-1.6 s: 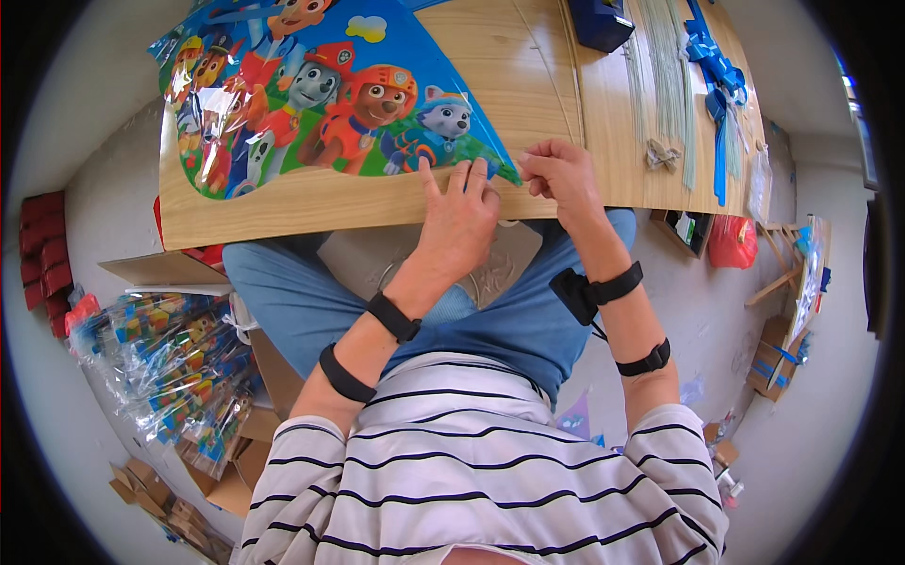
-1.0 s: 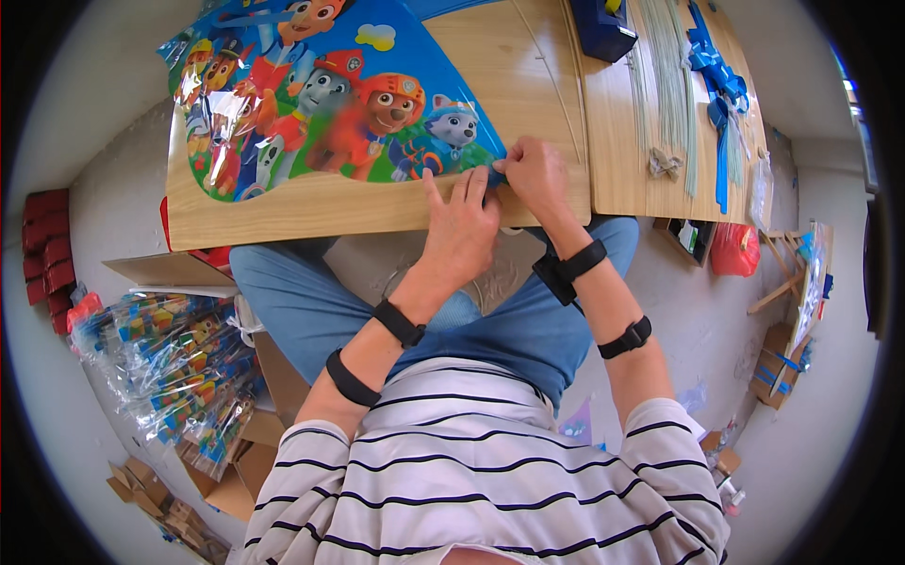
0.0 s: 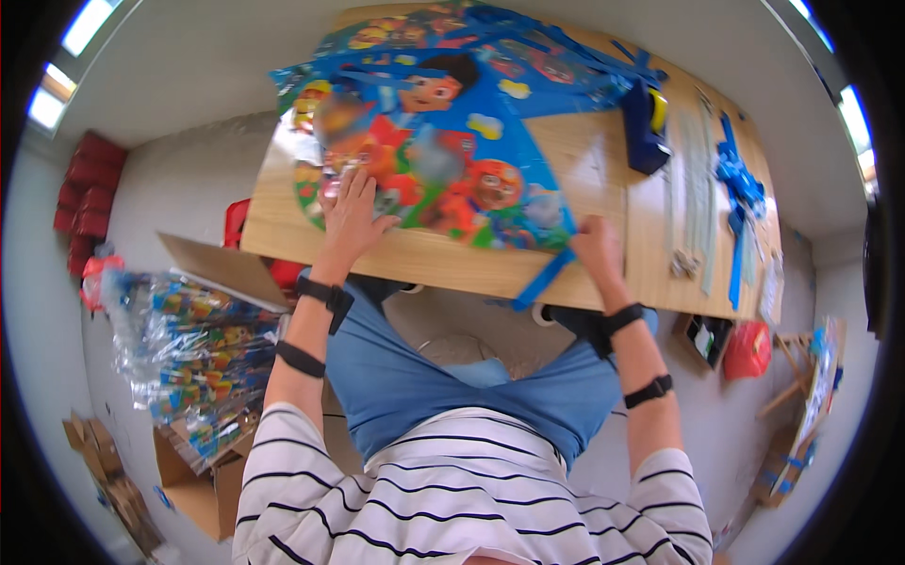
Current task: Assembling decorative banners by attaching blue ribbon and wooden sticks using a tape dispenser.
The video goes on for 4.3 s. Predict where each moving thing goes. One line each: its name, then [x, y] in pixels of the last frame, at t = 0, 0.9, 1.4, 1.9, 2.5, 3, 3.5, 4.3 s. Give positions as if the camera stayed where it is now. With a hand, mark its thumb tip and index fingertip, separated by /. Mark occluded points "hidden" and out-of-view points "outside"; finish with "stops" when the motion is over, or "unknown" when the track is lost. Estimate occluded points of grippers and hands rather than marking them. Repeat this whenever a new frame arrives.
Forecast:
cartoon-printed plastic banner: [421, 153] [458, 150] [494, 142] [502, 136] [499, 138] [486, 138] stops
blue ribbon strip: [543, 280] [560, 283] [543, 236] stops
blue ribbon strip: hidden hidden hidden hidden hidden [433, 136] [440, 172] [399, 274]
left hand: [398, 225]/[377, 183] [462, 271]/[435, 217] [500, 266]/[483, 213] [445, 287]/[431, 240] [418, 296]/[407, 255] [418, 203]/[400, 173] [433, 190]/[430, 169] [411, 303]/[409, 291]
right hand: [584, 237]/[583, 233] [522, 147]/[529, 140] [603, 190]/[607, 192] [656, 158]/[660, 162] [655, 139]/[656, 146] [549, 184]/[549, 188] [482, 207]/[485, 214] [437, 340]/[445, 337]

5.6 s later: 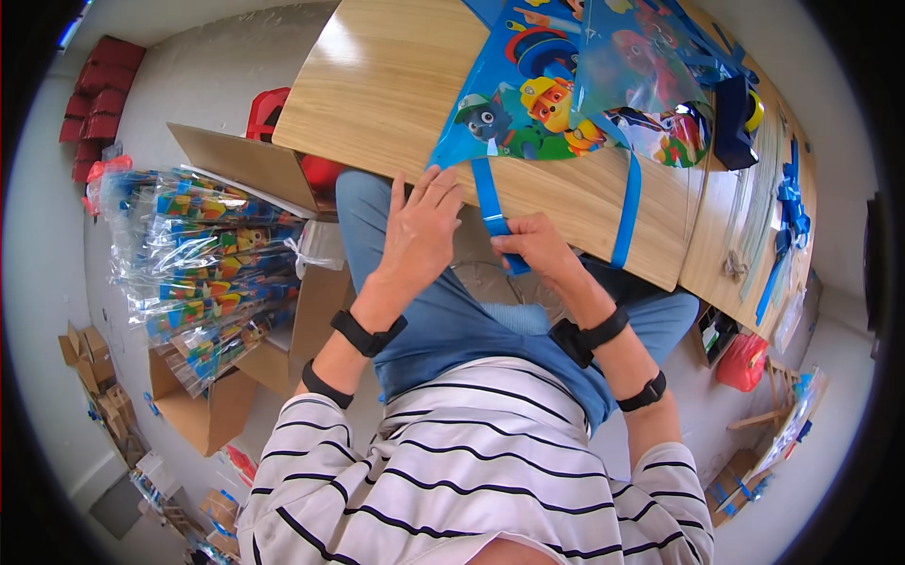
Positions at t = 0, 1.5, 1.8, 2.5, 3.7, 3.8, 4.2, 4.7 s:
blue ribbon strip: [492, 215] [500, 212] [500, 214] [510, 222] [503, 210] stops
left hand: [452, 223]/[457, 189] [469, 217]/[474, 178] [468, 213]/[474, 175] [471, 208]/[475, 175] stops
right hand: [493, 242]/[497, 251] [503, 233]/[510, 241] [504, 233]/[509, 240] [523, 192]/[530, 178] [463, 154]/[477, 147] stops

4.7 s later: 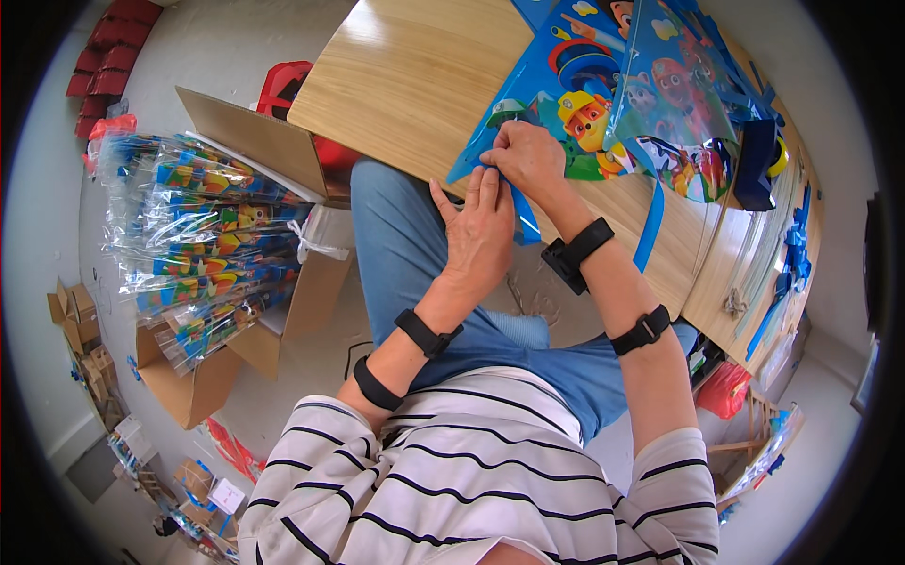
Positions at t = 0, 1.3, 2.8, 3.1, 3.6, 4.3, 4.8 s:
cartoon-printed plastic banner: [611, 93] [629, 83] hidden [624, 81] [617, 92] [613, 85] [612, 86]
blue ribbon strip: [526, 222] [498, 212] hidden [494, 210] [515, 213] [526, 217] [528, 217]
left hand: [495, 220]/[501, 176] [474, 228]/[479, 183] unknown

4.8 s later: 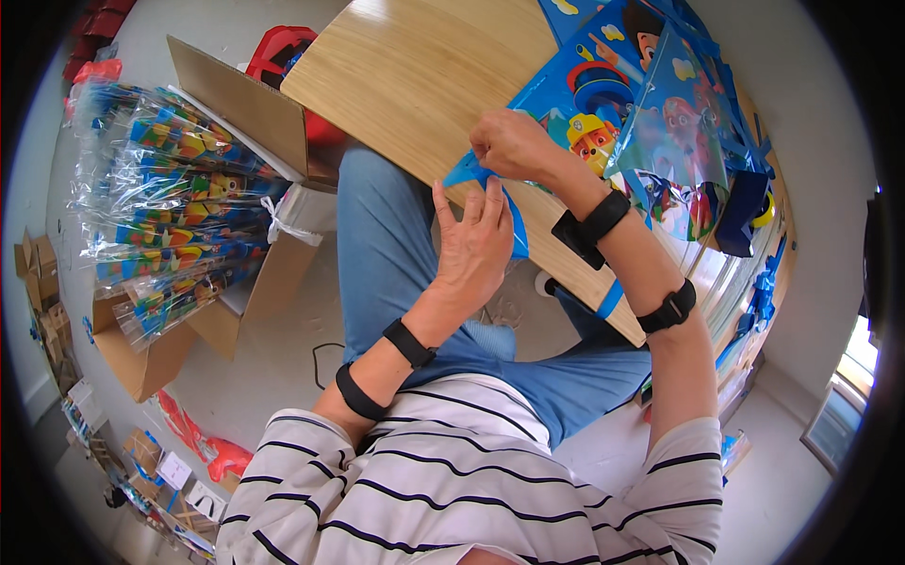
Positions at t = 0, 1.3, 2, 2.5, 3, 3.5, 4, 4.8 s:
cartoon-printed plastic banner: [629, 119] [629, 119] [628, 119] [627, 120] [630, 120] [629, 122] [633, 124] [642, 135]
right hand: [487, 159]/[487, 155] [493, 156]/[490, 152] [493, 152]/[495, 150] [487, 157]/[493, 150] [490, 159]/[502, 150] [479, 163]/[491, 158] [484, 160]/[498, 154] [502, 152]/[519, 152]

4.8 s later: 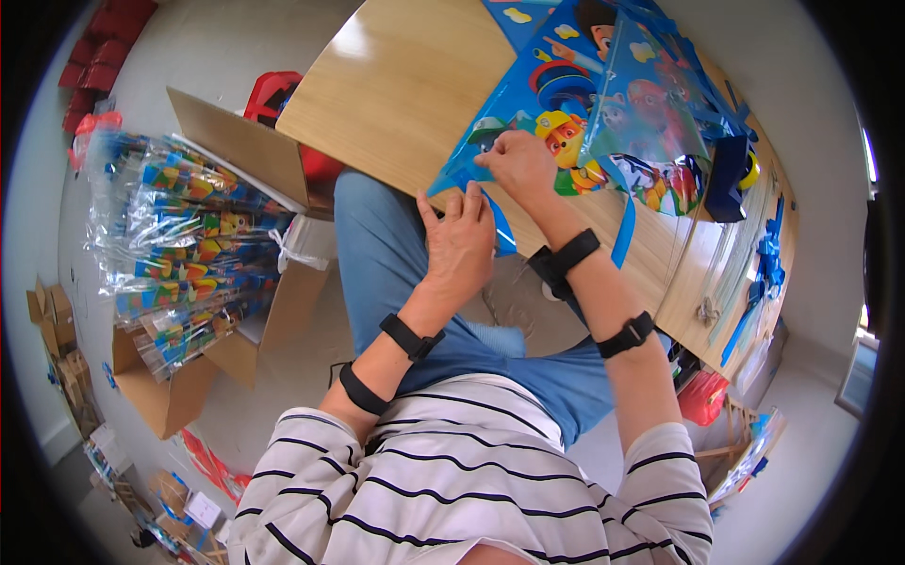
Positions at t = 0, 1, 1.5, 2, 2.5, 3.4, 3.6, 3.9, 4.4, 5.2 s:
cartoon-printed plastic banner: [594, 116] [591, 105] [575, 117] [582, 99] [594, 98] stops
blue ribbon strip: [626, 226] [648, 261] [666, 287] [651, 318] [674, 302] stops
blue ribbon strip: [503, 230] [387, 94] stops
crumpled grey rag: [707, 312] [707, 312] [707, 312] [707, 312] [697, 309] [619, 268] [614, 274] [604, 273] [613, 288] [708, 279]
left hand: [484, 247]/[481, 196] [494, 178]/[477, 133] [515, 143]/[506, 88] [516, 149]/[528, 94] [534, 187]/[555, 134] [623, 257]/[614, 258] [613, 269]/[605, 267] [605, 271]/[598, 269] [623, 291]/[620, 286] [602, 243]/[619, 211]
right hand: [479, 161]/[496, 159] [655, 168]/[660, 168] [737, 239]/[734, 244] [663, 247]/[666, 253] [695, 305]/[703, 303] [666, 268]/[669, 273] [684, 264]/[683, 264] [685, 286]/[697, 293] [699, 253]/[707, 264] [712, 293]/[717, 289]

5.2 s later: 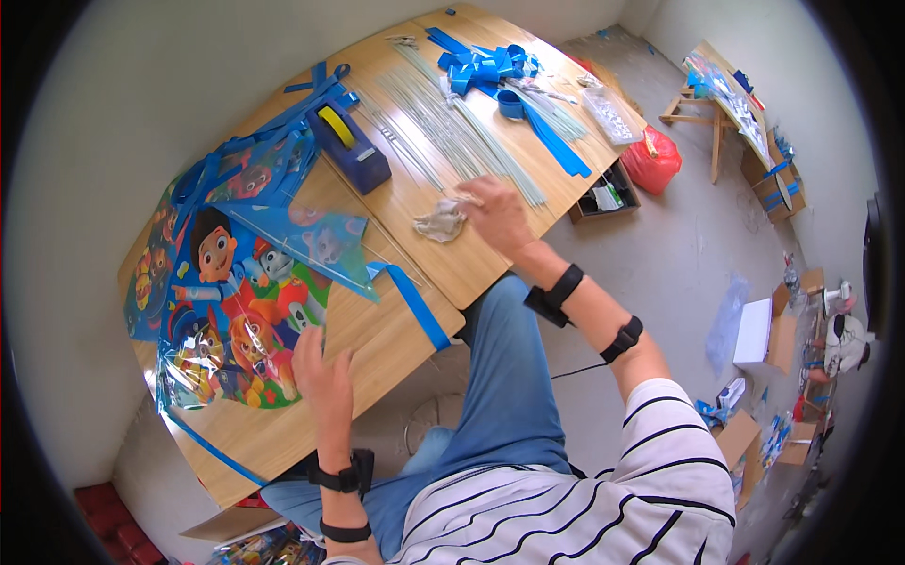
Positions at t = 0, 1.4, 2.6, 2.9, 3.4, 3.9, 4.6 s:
blue ribbon strip: [554, 144] [553, 141] [465, 178] [474, 179] [480, 190] [451, 212] [453, 184]
blue ribbon strip: hidden hidden [470, 174] [480, 177] [494, 246] [487, 223] [533, 127]
left hand: [346, 355]/[321, 330] [348, 407]/[332, 392] [417, 250]/[418, 248] [448, 224]/[444, 217] [478, 229]/[465, 217] [444, 231]/[445, 229] [427, 237]/[425, 227]
right hand: [467, 201]/[466, 191] [571, 164]/[574, 165] [450, 232]/[458, 227] [465, 242]/[473, 235] [486, 217]/[481, 217] [485, 223]/[486, 223] [529, 143]/[531, 114]

